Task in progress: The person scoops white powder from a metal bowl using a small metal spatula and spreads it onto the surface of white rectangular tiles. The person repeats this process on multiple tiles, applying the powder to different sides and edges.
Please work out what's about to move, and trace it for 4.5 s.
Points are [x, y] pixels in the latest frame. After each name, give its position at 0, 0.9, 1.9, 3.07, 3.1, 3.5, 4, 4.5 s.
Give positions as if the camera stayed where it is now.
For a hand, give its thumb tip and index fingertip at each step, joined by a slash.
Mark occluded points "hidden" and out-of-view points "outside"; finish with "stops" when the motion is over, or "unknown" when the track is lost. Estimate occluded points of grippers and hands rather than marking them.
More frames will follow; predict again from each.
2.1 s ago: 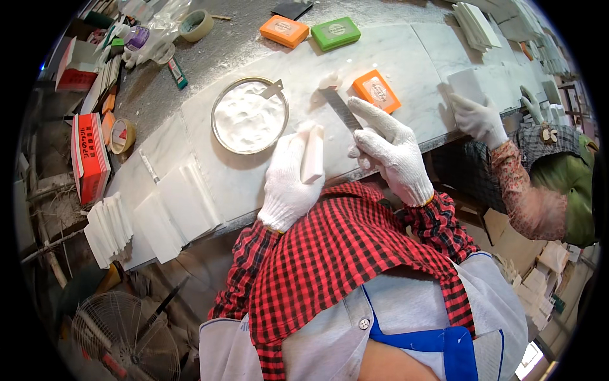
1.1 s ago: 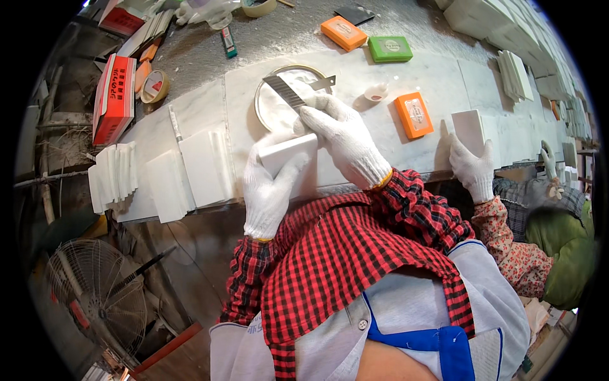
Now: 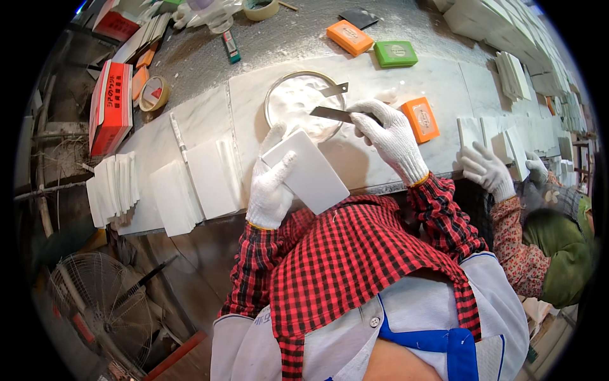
white rectangular tile: [306, 172] [292, 173] [293, 170] [291, 172] [291, 172] [294, 176] [295, 179] [296, 180]
flat metal blade spatula: [334, 114] [328, 117] [316, 125] [326, 114] [328, 115] [323, 126] [327, 132] [330, 119]
left hand: [291, 155]/[282, 127] [277, 157]/[274, 131] [279, 153]/[276, 123] [283, 157]/[282, 128] stops
right hand: [355, 115]/[350, 110] [350, 115]/[342, 112] [341, 126]/[335, 115] [352, 118]/[347, 109] [354, 118]/[348, 109] [349, 125]/[345, 117] [352, 132]/[346, 123] [352, 118]/[348, 110]

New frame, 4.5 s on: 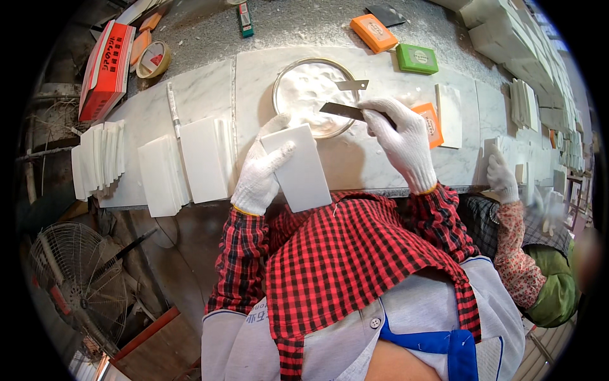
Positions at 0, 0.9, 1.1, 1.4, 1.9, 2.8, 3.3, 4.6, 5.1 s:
white rectangular tile: [297, 169] [297, 169] [297, 169] [297, 170] [297, 169] [302, 183] stops
flat metal blade spatula: [344, 111] [340, 115] [347, 105] [326, 125] [350, 116] [336, 119] stops
small white glue bottle: [406, 99] [406, 99] [406, 99] [406, 99] [406, 99] [406, 99] [406, 99] [358, 161] [357, 161]
left hand: [288, 144]/[284, 119] [289, 143]/[285, 119] [290, 143]/[285, 119] [289, 142]/[285, 118] [289, 143]/[285, 119] [294, 159]/[292, 140] [300, 158]/[302, 145] stops
right hand: [367, 114]/[363, 105] [360, 118]/[356, 108] [366, 112]/[366, 99] [354, 123]/[348, 115] [374, 114]/[367, 106] [420, 126]/[420, 117] [402, 107]/[408, 90] [357, 152]/[352, 152] [357, 152]/[351, 150]

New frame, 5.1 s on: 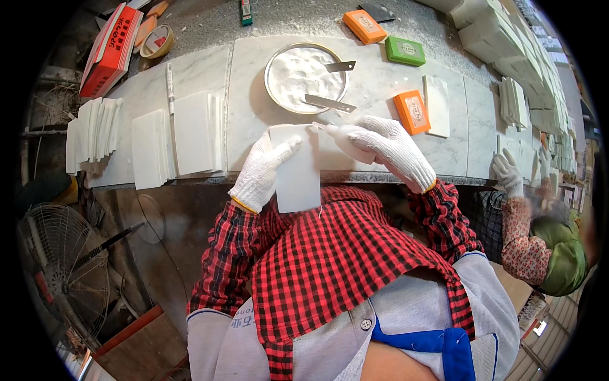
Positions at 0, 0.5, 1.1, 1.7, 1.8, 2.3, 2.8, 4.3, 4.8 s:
white rectangular tile: [296, 169] [287, 165] [288, 165] [282, 151] [280, 149] [279, 140] [270, 129] [287, 135] [329, 157]
flat metal blade spatula: [330, 103] [330, 103] [330, 103] [335, 110] [341, 107] [355, 95] [358, 98] [357, 107] [395, 133]
small white glue bottle: [352, 142] [395, 94] [383, 76] stops
left hand: [295, 140]/[298, 130] [280, 130]/[288, 122] [279, 128]/[284, 119] [279, 114]/[283, 106] [277, 110]/[281, 103] [284, 102]/[280, 91] [277, 92]/[272, 80] [304, 112]/[306, 90] [347, 148]/[349, 125]
right hand: [353, 132]/[346, 135] [398, 100]/[391, 83] [394, 87]/[405, 75] [351, 114]/[348, 103] [361, 111]/[355, 102] [378, 104]/[375, 93] [380, 100]/[372, 93] [372, 119]/[376, 107] [411, 143]/[403, 143]

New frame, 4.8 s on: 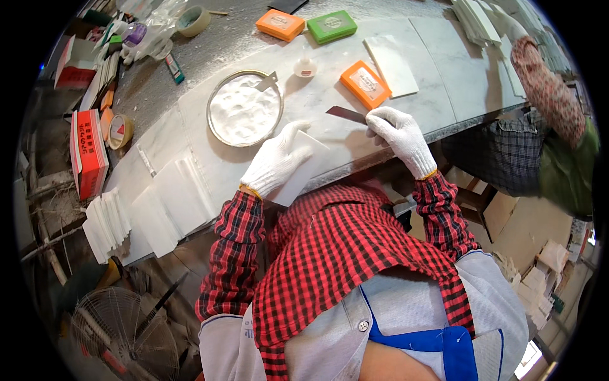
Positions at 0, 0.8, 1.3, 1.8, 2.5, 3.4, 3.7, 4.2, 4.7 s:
white rectangular tile: [295, 168] [305, 157] [305, 160] [308, 159] [307, 158] [305, 151] [301, 153] stops
flat metal blade spatula: [349, 115] [345, 124] [330, 130] [333, 134] [334, 138] [368, 125] [370, 125] [364, 123] [370, 113]
left hand: [307, 153]/[303, 128] [321, 154]/[309, 109] [319, 166]/[317, 123] [321, 165]/[320, 129] [323, 163]/[321, 128] [324, 165]/[302, 118] [339, 175]/[321, 131] [353, 182]/[351, 159] [368, 203]/[377, 189]
right hand: [369, 118]/[365, 121] [366, 125]/[363, 123] [345, 127]/[339, 122] [350, 135]/[342, 128] [349, 144]/[346, 134] [380, 142]/[382, 131] [385, 140]/[383, 129] [383, 133]/[377, 124] [389, 126]/[382, 116]

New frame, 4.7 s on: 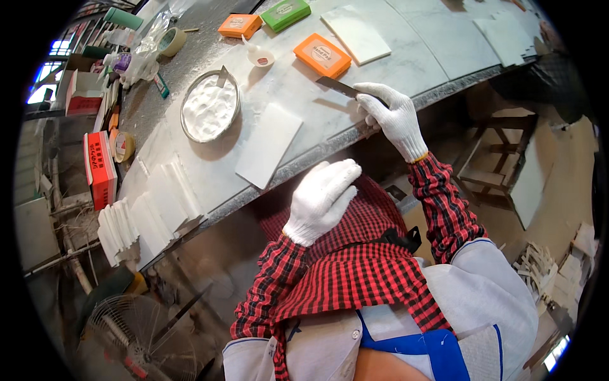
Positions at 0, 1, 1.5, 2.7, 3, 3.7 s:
white rectangular tile: [269, 146] [274, 140] [279, 143] [277, 146] [262, 134] [274, 153]
flat metal blade spatula: [340, 88] [310, 108] [299, 116] [327, 152] [337, 131] [284, 127]
left hand: [351, 189]/[356, 170] [295, 155]/[268, 123] [297, 147]/[277, 115] [269, 177]/[260, 136] [256, 150]/[253, 128] [271, 157]/[277, 139]
right hand: [364, 98]/[357, 90] [330, 100]/[329, 97] [317, 109]/[311, 104] [345, 152]/[342, 158] [358, 137]/[351, 139] [302, 141]/[287, 132]

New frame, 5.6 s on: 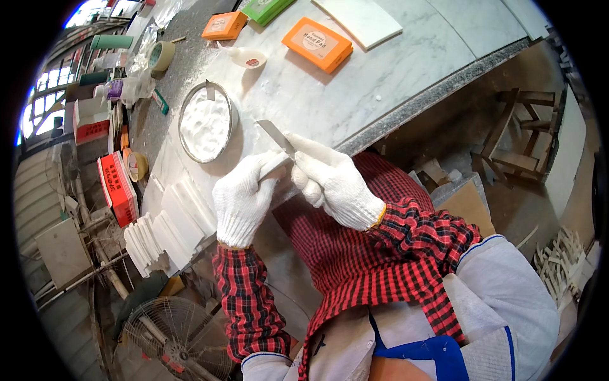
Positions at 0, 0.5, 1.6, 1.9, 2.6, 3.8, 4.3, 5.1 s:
white rectangular tile: [275, 170] [275, 168] [282, 157] [283, 158] [284, 160] [291, 186] [274, 190] [261, 195]
flat metal blade spatula: [277, 136] [277, 134] [288, 124] [279, 126] [348, 118] [331, 130] [284, 119] [232, 129]
left hand: [275, 171]/[276, 155] [274, 171]/[277, 152] [277, 166]/[266, 157] [277, 166]/[265, 158] [277, 166]/[265, 156] [280, 185]/[286, 176] [268, 192]/[261, 178] [261, 196]/[228, 169]
right hand: [301, 155]/[287, 142] [301, 151]/[286, 137] [291, 121]/[309, 103] [280, 119]/[293, 108] [343, 110]/[354, 109] [342, 133]/[341, 144] [301, 133]/[296, 119] [243, 117]/[240, 114]

